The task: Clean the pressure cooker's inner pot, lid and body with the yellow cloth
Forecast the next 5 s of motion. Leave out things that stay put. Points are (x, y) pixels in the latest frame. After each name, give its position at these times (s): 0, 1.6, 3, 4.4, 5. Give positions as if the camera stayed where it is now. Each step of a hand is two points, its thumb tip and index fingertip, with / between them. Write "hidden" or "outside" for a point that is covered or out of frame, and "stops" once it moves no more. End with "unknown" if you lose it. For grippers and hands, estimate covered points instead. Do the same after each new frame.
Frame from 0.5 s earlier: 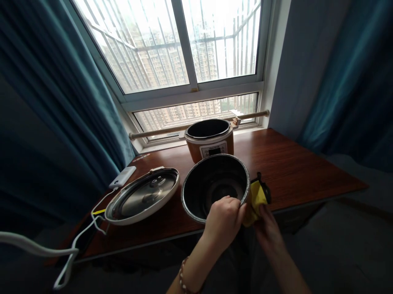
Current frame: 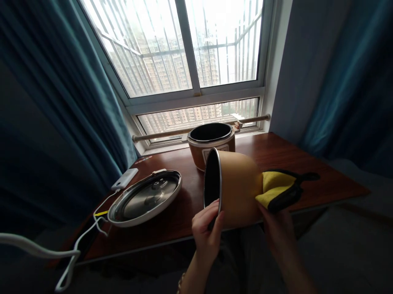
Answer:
gold inner pot: (232, 188) (235, 184) (233, 192) (232, 196) (235, 207)
yellow cloth with black trim: (279, 189) (237, 182) (250, 172) (242, 164) (228, 166)
left hand: (222, 212)/(226, 208) (225, 216)/(228, 208) (229, 230)/(233, 215) (232, 244)/(232, 224) (238, 255)/(239, 244)
right hand: (257, 200)/(263, 188) (229, 206)/(224, 189) (245, 192)/(239, 182) (237, 180)/(234, 173) (225, 176)/(221, 177)

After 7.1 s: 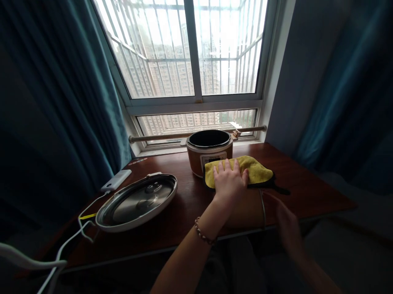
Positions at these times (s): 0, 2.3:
gold inner pot: (244, 200) (236, 183)
yellow cloth with black trim: (243, 171) (228, 216)
left hand: (247, 170)/(237, 160) (243, 214)/(236, 200)
right hand: (273, 203)/(263, 193) (257, 219)/(250, 218)

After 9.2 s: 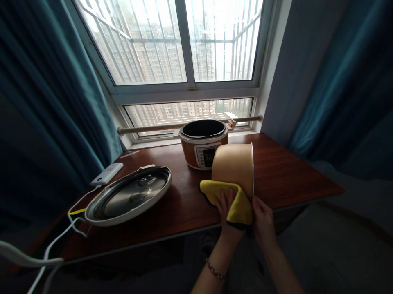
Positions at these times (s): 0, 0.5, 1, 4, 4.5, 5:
gold inner pot: (234, 170) (235, 172) (248, 179) (234, 196) (234, 195) (233, 191)
yellow cloth with black trim: (231, 202) (226, 205) (219, 210) hidden (200, 179) (240, 190)
right hand: (254, 200)/(248, 197) (254, 196)/(249, 195) (280, 199)/(271, 191) (256, 211)/(250, 197) (257, 211)/(251, 197) (258, 213)/(252, 202)

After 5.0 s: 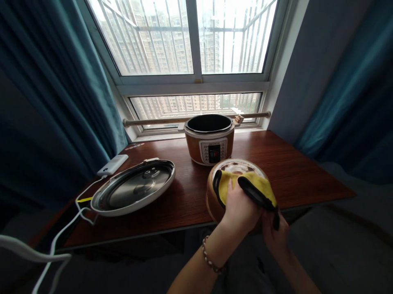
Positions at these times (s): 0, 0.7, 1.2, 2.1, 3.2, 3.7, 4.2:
gold inner pot: (238, 189) (240, 197) (238, 196) (238, 198) (238, 196) (237, 191) (239, 193)
yellow cloth with black trim: (247, 189) (259, 185) (248, 194) (219, 166) (266, 216) (252, 210) (261, 224)
left hand: (265, 196)/(266, 182) (219, 178)/(211, 164) (216, 184)/(198, 173) (215, 184)/(202, 174) stops
right hand: (264, 214)/(258, 202) (288, 177)/(303, 168) (249, 196)/(262, 180) (221, 164)/(223, 164) (264, 227)/(267, 213) (245, 232)/(243, 220) (257, 236)/(255, 231)

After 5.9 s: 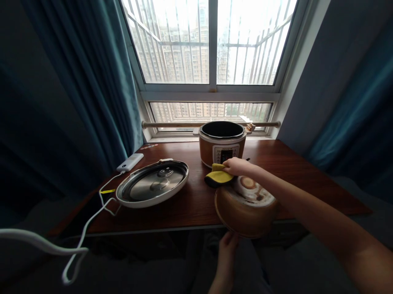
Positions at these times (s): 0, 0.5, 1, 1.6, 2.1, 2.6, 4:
gold inner pot: (246, 203) (247, 199) (248, 194) (252, 195) (262, 185) (271, 167) (311, 186)
yellow cloth with black trim: (219, 175) (276, 186) (242, 224) (253, 239) (278, 221) (300, 190) (313, 157)
left hand: (238, 231)/(239, 231) (239, 232)/(240, 230) (226, 229)/(232, 228) (231, 226)/(246, 234) (254, 221)/(261, 217) (245, 179)/(240, 171) (270, 206)/(272, 195)
right hand: (224, 170)/(226, 171) (283, 184)/(277, 181) (247, 242)/(238, 230) (259, 249)/(250, 237) (278, 227)/(275, 220) (295, 198)/(295, 192) (321, 153)/(321, 149)

